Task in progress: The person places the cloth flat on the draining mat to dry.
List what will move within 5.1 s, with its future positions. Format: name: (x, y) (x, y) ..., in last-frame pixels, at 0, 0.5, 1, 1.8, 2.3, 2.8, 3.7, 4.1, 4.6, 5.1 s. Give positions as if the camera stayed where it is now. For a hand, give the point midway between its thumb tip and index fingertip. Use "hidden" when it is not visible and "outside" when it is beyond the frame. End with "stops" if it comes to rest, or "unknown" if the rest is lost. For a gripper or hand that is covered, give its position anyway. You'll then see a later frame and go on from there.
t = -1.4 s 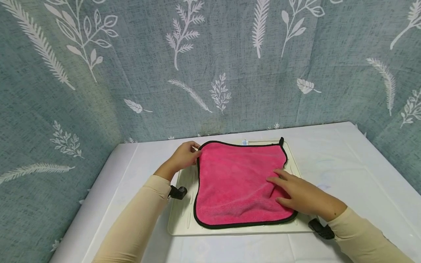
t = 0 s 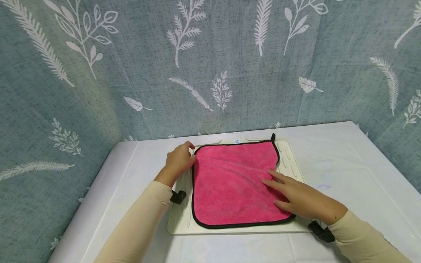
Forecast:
left hand: (190, 152) (198, 181) (199, 202) (199, 208) (198, 208) (199, 208) (198, 224) (196, 224) (194, 217) (193, 219)

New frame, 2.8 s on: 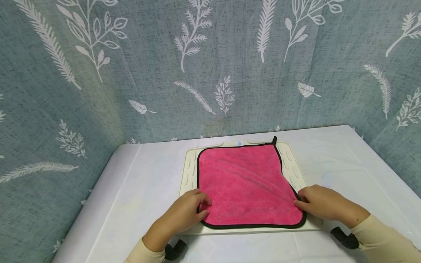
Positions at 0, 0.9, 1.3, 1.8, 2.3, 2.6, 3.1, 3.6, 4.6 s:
left hand: (204, 208) (204, 224) (202, 224) (200, 217) (199, 219) (199, 220) (196, 217) (199, 221) (202, 227)
right hand: (293, 205) (275, 216) (277, 221) (276, 220) (278, 222) (278, 224) (277, 220) (282, 226) (283, 225)

